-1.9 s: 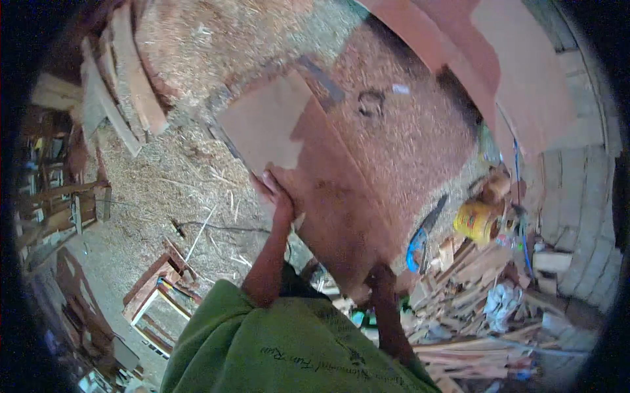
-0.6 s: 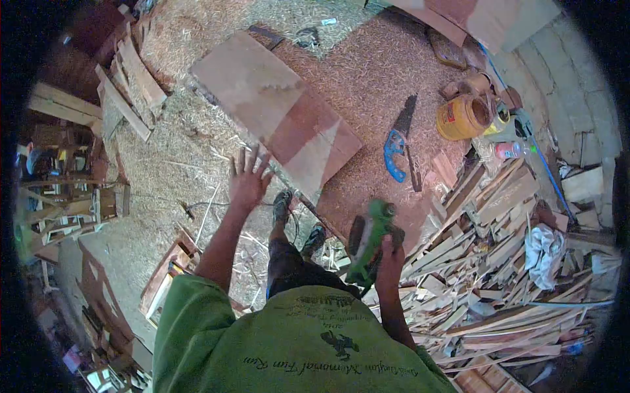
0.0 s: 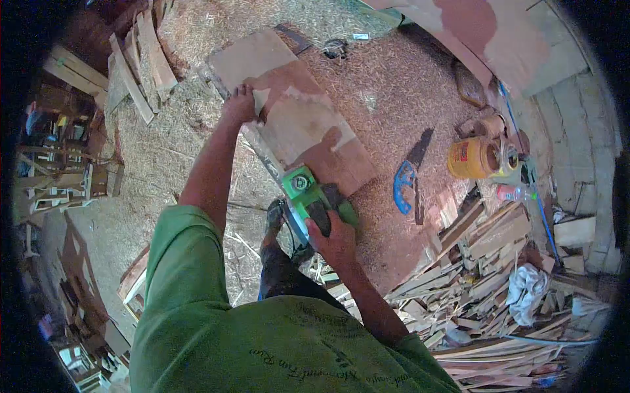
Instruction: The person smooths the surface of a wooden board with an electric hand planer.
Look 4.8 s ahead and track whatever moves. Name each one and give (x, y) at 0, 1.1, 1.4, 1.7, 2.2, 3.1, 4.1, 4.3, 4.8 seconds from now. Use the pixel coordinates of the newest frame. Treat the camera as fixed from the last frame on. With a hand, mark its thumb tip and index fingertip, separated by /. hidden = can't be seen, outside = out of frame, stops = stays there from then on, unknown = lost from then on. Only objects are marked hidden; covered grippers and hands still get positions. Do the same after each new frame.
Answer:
green electric hand planer: (316, 203) (273, 136) (323, 216) (323, 218) (295, 166) (210, 57) (323, 217) (311, 198) (269, 129)
wide wooden board: (289, 113) (287, 113) (294, 115) (291, 114) (286, 106) (255, 83) (292, 113) (290, 108) (274, 91)
left hand: (260, 122)/(247, 84) (243, 104)/(252, 88) (255, 109)/(250, 86) (254, 110)/(248, 86) (256, 106)/(248, 86) (234, 267)/(233, 268) (251, 106)/(236, 79) (250, 109)/(236, 81) (235, 101)/(235, 81)
right hand: (306, 224)/(327, 214) (264, 144)/(281, 142) (316, 236)/(330, 228) (317, 242)/(336, 234) (287, 187)/(307, 184) (206, 47)/(224, 49) (319, 245)/(338, 232) (304, 224)/(326, 213) (259, 147)/(281, 143)

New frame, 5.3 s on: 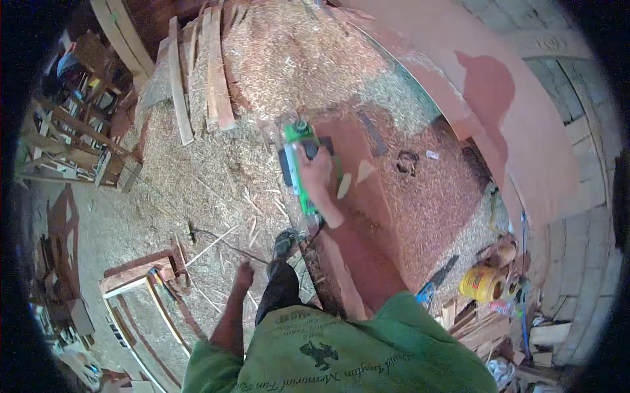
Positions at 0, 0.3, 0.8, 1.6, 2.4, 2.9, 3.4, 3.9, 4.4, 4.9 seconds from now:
green electric hand planer: (305, 165) (300, 150) (366, 338) (349, 257) (299, 138) (364, 325) (358, 310) (344, 240) (306, 161) (311, 181)
wide wooden board: (345, 201) (345, 201) (361, 241) (360, 224) (341, 201) (362, 242) (371, 236) (357, 217) (347, 201) (352, 228)
left hand: (251, 270)/(250, 261) (252, 283)/(244, 277) (318, 208)/(313, 196) (303, 201)/(308, 199) (283, 203)/(310, 204) (316, 212)/(313, 206) (321, 215)/(316, 208) (287, 205)/(310, 207) (284, 207)/(310, 210) (284, 204)/(305, 207)
right hand: (296, 144)/(311, 148) (288, 127)/(304, 133) (358, 357)/(372, 346) (337, 270)/(353, 265) (286, 114)/(303, 120) (355, 345)/(371, 331) (348, 331)/(363, 322) (330, 251)/(347, 249) (295, 140)/(310, 147) (298, 160)/(313, 165)

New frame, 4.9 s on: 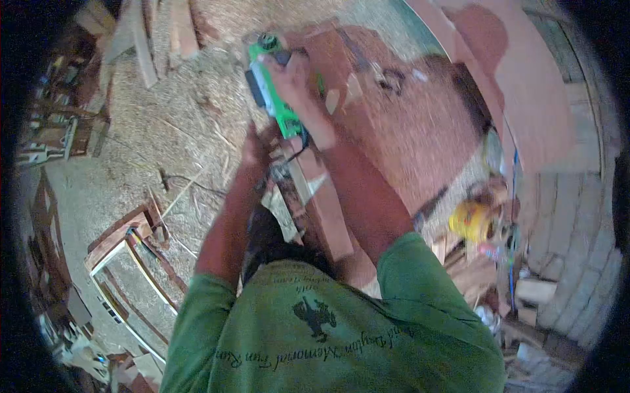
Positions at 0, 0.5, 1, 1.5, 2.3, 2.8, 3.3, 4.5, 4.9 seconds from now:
green electric hand planer: (279, 85) (352, 269) (329, 180) (278, 72) (327, 192) (349, 254) (330, 158) (340, 179) (369, 255)
wide wooden board: (330, 138) (332, 146) (324, 133) (325, 117) (329, 142) (333, 140) (328, 132) (328, 138) (333, 141)
left hand: (250, 120)/(276, 125) (293, 119)/(282, 113) (270, 116)/(280, 118) (246, 117)/(281, 121) (274, 114)/(275, 110) (290, 121)/(277, 110) (258, 111)/(278, 116) (267, 109)/(276, 108) (282, 115)/(297, 111)
right hand: (263, 61)/(282, 69) (343, 296)/(360, 283) (315, 196)/(336, 188) (263, 53)/(285, 61) (319, 210)/(335, 194) (338, 281)/(355, 266) (311, 169)/(330, 169) (328, 193)/(345, 177) (365, 276)/(380, 266)

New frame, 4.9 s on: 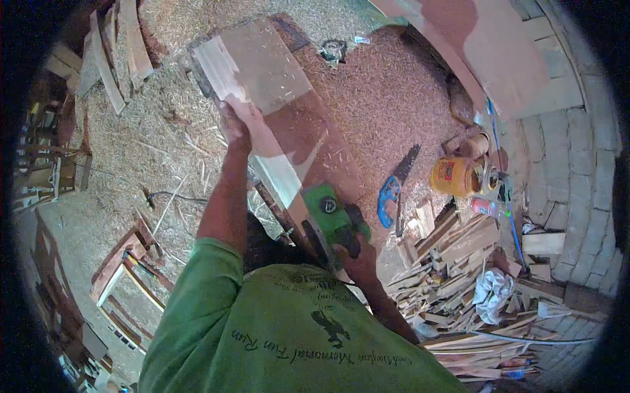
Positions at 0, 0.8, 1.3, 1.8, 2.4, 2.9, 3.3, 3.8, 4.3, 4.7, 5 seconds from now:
green electric hand planer: (335, 224) (236, 61) (229, 54) (376, 213) (308, 74) (278, 42) (379, 209) (342, 124) (266, 16) (304, 83) (378, 207)
wide wooden board: (279, 118) (266, 102) (271, 102) (286, 118) (273, 100) (276, 112) (283, 119) (276, 108) (273, 101) (279, 115) (284, 122)
left hand: (224, 104)/(239, 98) (220, 109)/(225, 102) (222, 105)/(230, 104) (232, 99)/(228, 102) (230, 98)/(230, 103) (229, 99)/(228, 104) (232, 99)/(230, 102) (232, 96)/(229, 103) (230, 95)/(224, 101) (232, 97)/(230, 107) (233, 99)/(228, 107)
right hand: (334, 247)/(351, 234) (226, 54)/(245, 53) (218, 34)/(239, 36) (377, 232)/(389, 224) (303, 67)/(316, 67) (268, 24)/(282, 31) (379, 230)/(388, 218) (339, 129)/(353, 127) outside/(269, 4) (296, 64)/(310, 65) (378, 230)/(390, 215)

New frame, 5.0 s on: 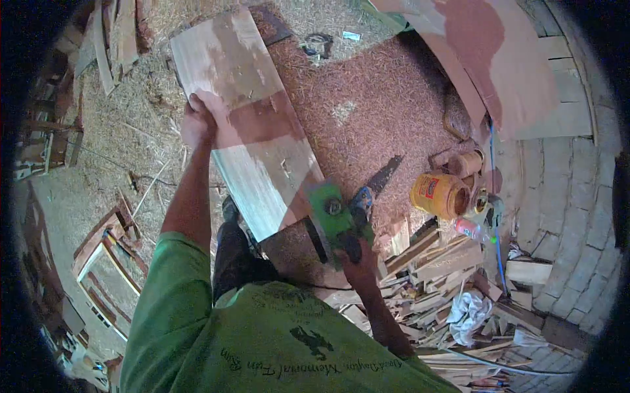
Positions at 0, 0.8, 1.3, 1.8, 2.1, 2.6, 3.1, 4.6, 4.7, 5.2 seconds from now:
green electric hand planer: (338, 223) (250, 32) (278, 105) (334, 200) (301, 118) (241, 11) (339, 215) (326, 196) (340, 220) (309, 143)
wide wooden board: (249, 120) (239, 103) (246, 117) (245, 114) (242, 109) (238, 103) (248, 117) (247, 117) (249, 117) (243, 105)
right hand: (333, 248)/(351, 232) (240, 6)/(260, 18) (272, 94)/(293, 93) (332, 230)/(351, 216) (296, 127)/(318, 119) outside (340, 236)/(353, 222) (327, 219)/(345, 203) (338, 244)/(353, 229) (307, 157)/(324, 151)

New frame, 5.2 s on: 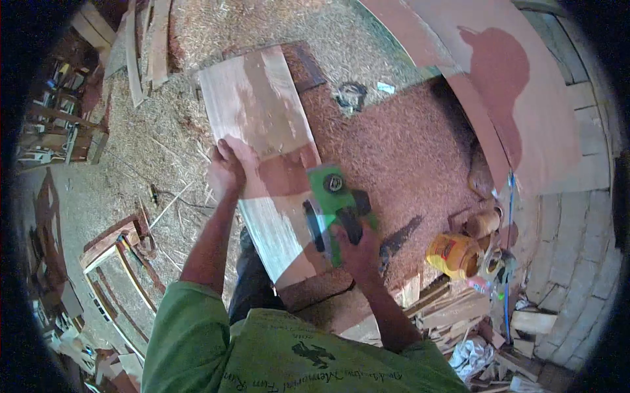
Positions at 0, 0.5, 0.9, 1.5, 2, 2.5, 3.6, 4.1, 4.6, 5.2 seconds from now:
green electric hand planer: (336, 211) (276, 69) (284, 111) (331, 259) (265, 121) (251, 83) (253, 155) (231, 70) (336, 265) (323, 206)
wide wooden board: (273, 159) (267, 155) (275, 168) (273, 169) (265, 158) (265, 163) (265, 163) (258, 156) (273, 174) (270, 162)
left hand: (223, 140)/(226, 150) (221, 139)/(224, 146) (223, 142)/(223, 148) (223, 142)/(220, 145) (221, 141)/(220, 143) (219, 142)/(219, 143) (212, 149)/(226, 149) (212, 145)/(223, 145) (216, 145)/(225, 153) (219, 142)/(225, 151)
right hand: (332, 228)/(349, 219) (265, 36)/(280, 53) (271, 83)/(296, 91) (324, 289)/(344, 274) (253, 105)/(276, 103) (233, 55)/(257, 68) (240, 149)/(263, 148) (212, 39)/(238, 52) (333, 288)/(350, 274) (312, 222)/(335, 210)

